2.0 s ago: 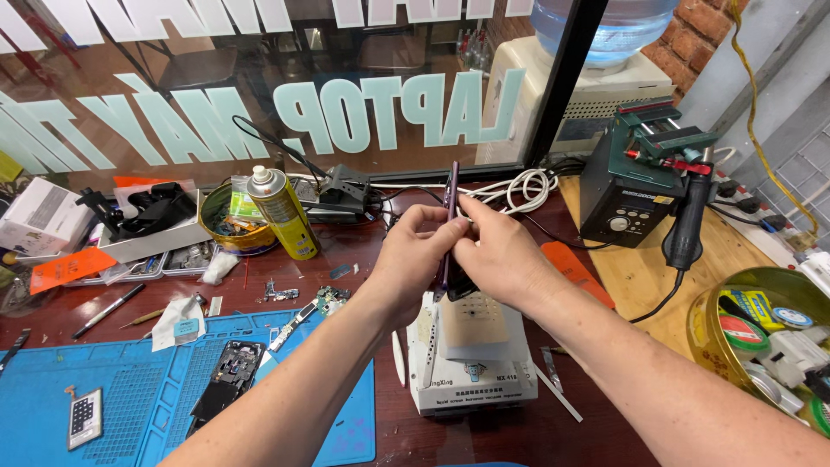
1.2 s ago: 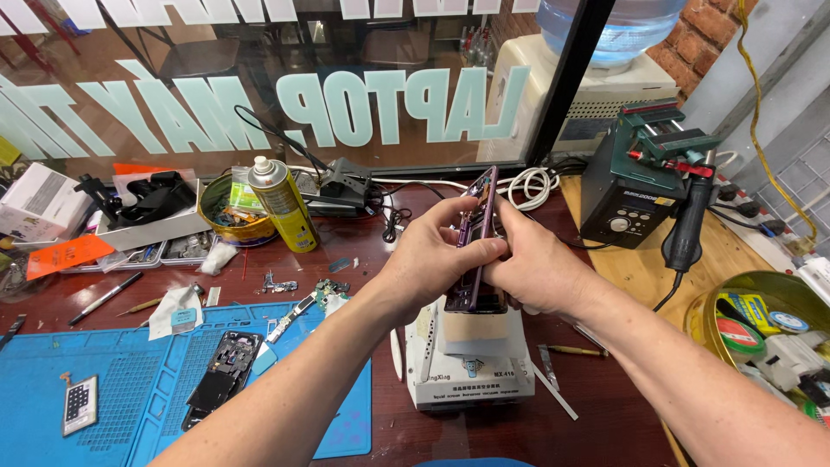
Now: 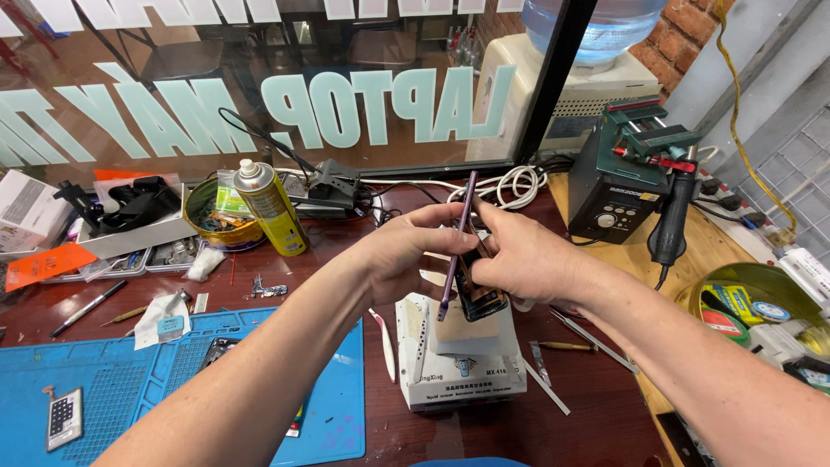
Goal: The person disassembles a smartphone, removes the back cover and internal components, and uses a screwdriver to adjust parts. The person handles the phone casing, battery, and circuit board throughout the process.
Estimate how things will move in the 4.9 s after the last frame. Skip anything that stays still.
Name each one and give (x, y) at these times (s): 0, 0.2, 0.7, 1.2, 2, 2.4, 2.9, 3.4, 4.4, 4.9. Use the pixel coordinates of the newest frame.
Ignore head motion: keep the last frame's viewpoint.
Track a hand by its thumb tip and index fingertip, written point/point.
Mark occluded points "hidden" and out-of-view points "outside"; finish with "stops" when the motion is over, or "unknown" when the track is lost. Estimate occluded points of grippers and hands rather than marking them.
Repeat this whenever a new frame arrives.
purple smartphone frame: (458, 246) (459, 247) (456, 243) (464, 245) (496, 215) (494, 219) (499, 218) (509, 285) (461, 257) (455, 255)
cracked black phone screen: (476, 270) (477, 271) (477, 267) (480, 269) (502, 228) (501, 231) (505, 226) (553, 296) (470, 216) (459, 208)
left hand: (468, 242)/(476, 212) (467, 242)/(473, 212) (464, 239)/(472, 212) (478, 233)/(480, 210) (463, 226)/(469, 222) (464, 232)/(464, 228) (462, 225)/(461, 210) (494, 339)/(535, 203) (479, 227)/(436, 189) (465, 212)/(443, 188)
right hand: (474, 273)/(458, 214) (475, 273)/(458, 216) (474, 268)/(452, 215) (475, 264)/(464, 219) (503, 247)/(490, 196) (499, 253)/(486, 203) (509, 241)/(495, 209) (514, 257)/(515, 266) (506, 202)/(497, 201) (460, 227)/(446, 226)

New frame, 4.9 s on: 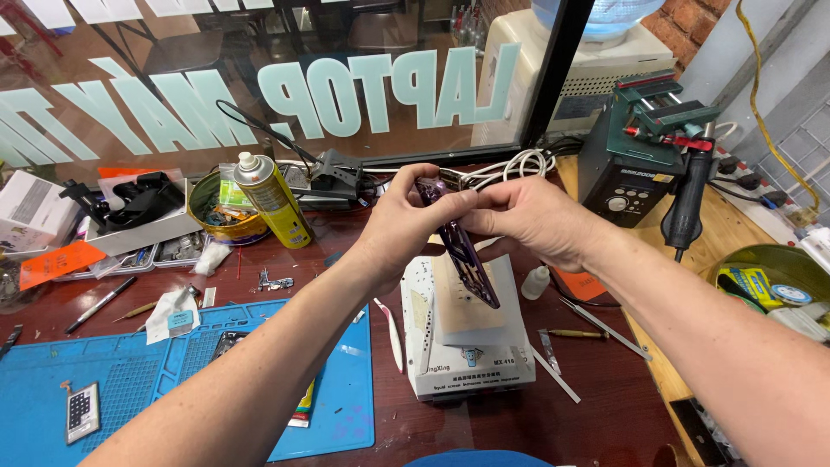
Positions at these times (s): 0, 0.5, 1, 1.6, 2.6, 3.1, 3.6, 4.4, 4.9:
cracked black phone screen: (462, 195) (466, 199) (469, 200) (469, 202) (478, 193) stops
left hand: (468, 199)/(445, 175) (464, 215)/(437, 189) (462, 213)/(434, 190) stops
right hand: (464, 215)/(448, 214) (467, 218)/(471, 241) (466, 208)/(469, 239) (466, 205)/(468, 241) (482, 201)/(480, 233) (478, 200)/(478, 229) stops

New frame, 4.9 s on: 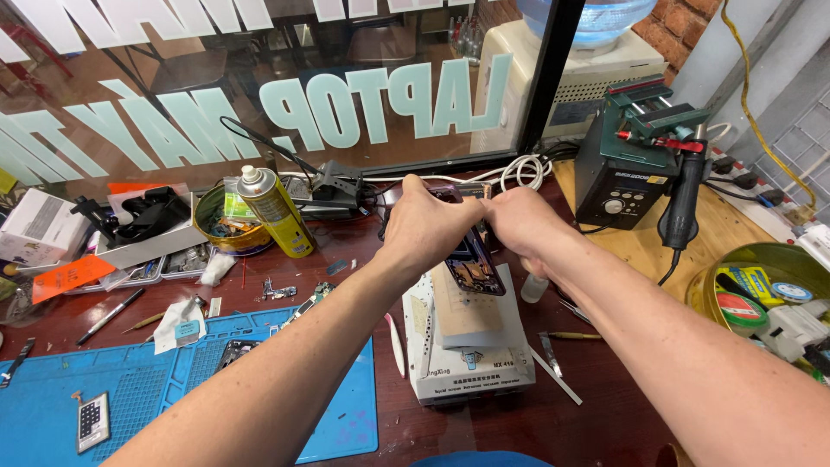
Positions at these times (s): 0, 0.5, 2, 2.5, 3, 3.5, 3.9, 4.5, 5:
purple smartphone frame: (469, 245) (465, 248) (461, 199) (468, 236) (471, 239) (472, 242) (474, 243) (478, 247) (458, 222)
cracked black phone screen: (476, 195) (469, 193) (465, 151) (475, 188) (482, 190) (484, 193) (487, 193) (487, 195) (471, 194)
left hand: (477, 208)/(429, 200) (467, 201)/(427, 186) (465, 169)/(412, 155) (476, 206)/(423, 190) (490, 208)/(430, 187) (499, 212)/(433, 187) (499, 212)/(438, 185) (499, 215)/(442, 185) (472, 216)/(391, 152)
right hand: (477, 201)/(479, 229) (472, 228)/(462, 237) (469, 183)/(465, 198) (475, 216)/(473, 231) (477, 220)/(470, 234) (483, 229)/(468, 234) (487, 228)/(474, 235) (486, 226)/(475, 236) (478, 221)/(492, 238)

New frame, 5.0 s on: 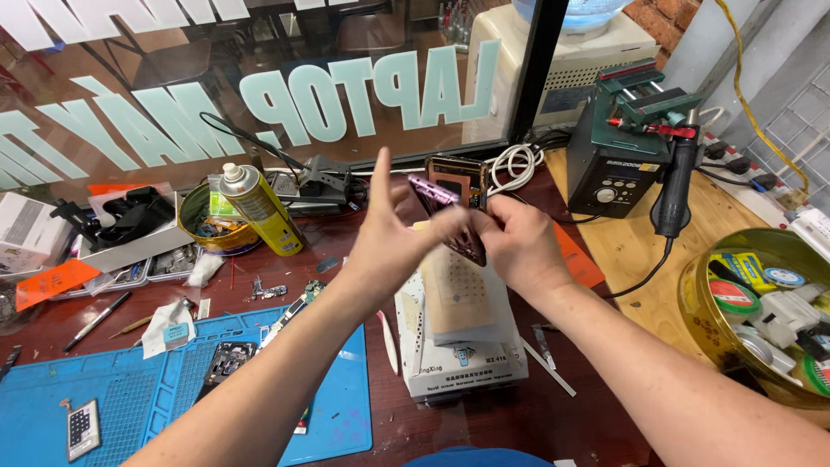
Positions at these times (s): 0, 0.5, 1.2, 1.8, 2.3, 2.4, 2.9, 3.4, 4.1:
purple smartphone frame: (447, 218) (396, 239) (285, 273) (136, 355) outside outside outside outside outside
cracked black phone screen: (460, 188) (406, 213) (280, 250) (119, 331) outside outside outside outside outside
left hand: (460, 212)/(378, 146) (389, 185)/(443, 205) (257, 224)/(312, 235) (98, 307)/(150, 301) outside outside outside outside outside
right hand: (468, 216)/(483, 233) (437, 232)/(440, 221) (315, 260)/(315, 250) (175, 329)/(162, 319) outside outside outside outside outside

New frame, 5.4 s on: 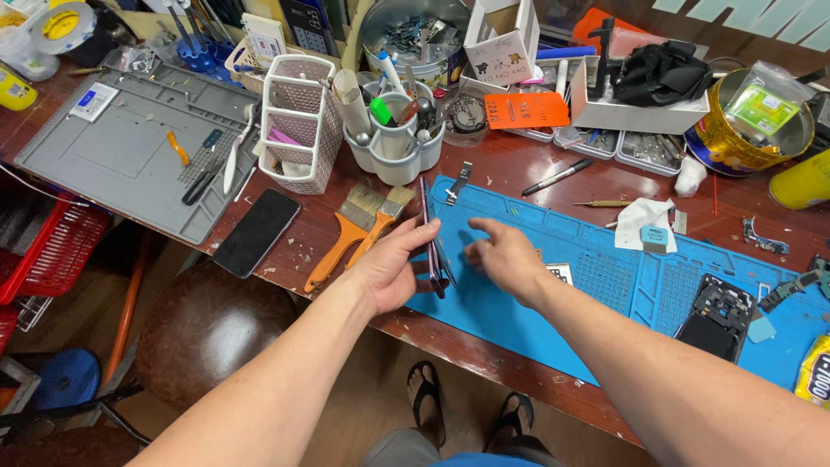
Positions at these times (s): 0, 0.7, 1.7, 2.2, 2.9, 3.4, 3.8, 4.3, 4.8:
purple smartphone frame: (429, 239) (429, 233) (441, 225) (444, 221) (441, 202) (434, 200) (429, 200) (423, 208) (420, 210)
cracked black phone screen: (441, 252) (441, 242) (465, 247) (461, 248) (475, 222) (480, 219) (486, 221) (489, 232) (489, 233)
left hand: (435, 220)/(444, 217) (431, 213)/(440, 214) (447, 229)/(458, 204) (458, 207)/(452, 194) (456, 183)/(470, 174) (450, 182)/(463, 177) (443, 186)/(458, 174) (431, 196)/(446, 190) (435, 198)/(447, 190)
right hand: (473, 240)/(466, 229) (473, 239)/(474, 231) (453, 244)/(448, 201) (450, 237)/(450, 165) (474, 220)/(466, 157) (482, 223)/(477, 156) (489, 223)/(476, 166) (492, 239)/(481, 168) (490, 241)/(479, 169)

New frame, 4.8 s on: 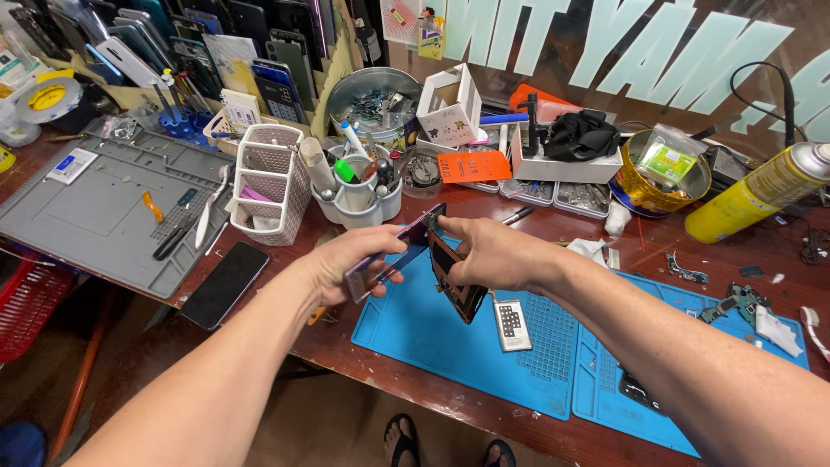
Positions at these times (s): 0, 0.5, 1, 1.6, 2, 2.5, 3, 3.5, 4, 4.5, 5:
purple smartphone frame: (393, 254) (433, 264) (428, 268) (413, 269) (406, 271) (429, 273) (413, 262) (400, 266) stops
cracked black phone screen: (455, 271) (465, 276) (469, 282) (474, 275) (477, 274) (469, 273) (469, 269) (470, 265) (473, 264) (478, 263) (483, 251)
left hand: (405, 243)/(417, 235) (451, 251)/(443, 237) (448, 252)/(443, 231) (435, 243)/(440, 232) (428, 243)/(433, 236) (442, 245)/(437, 227) (434, 216)/(443, 220) (426, 212)/(435, 226) stops
right hand: (455, 278)/(444, 216) (447, 251)/(466, 212) (451, 254)/(446, 236) (458, 256)/(450, 237) (459, 261)/(445, 241) (448, 256)/(446, 227) (449, 240)/(444, 229) (439, 238)/(433, 224) (438, 239)/(431, 224) (439, 239)/(431, 231) (458, 236)/(452, 231)

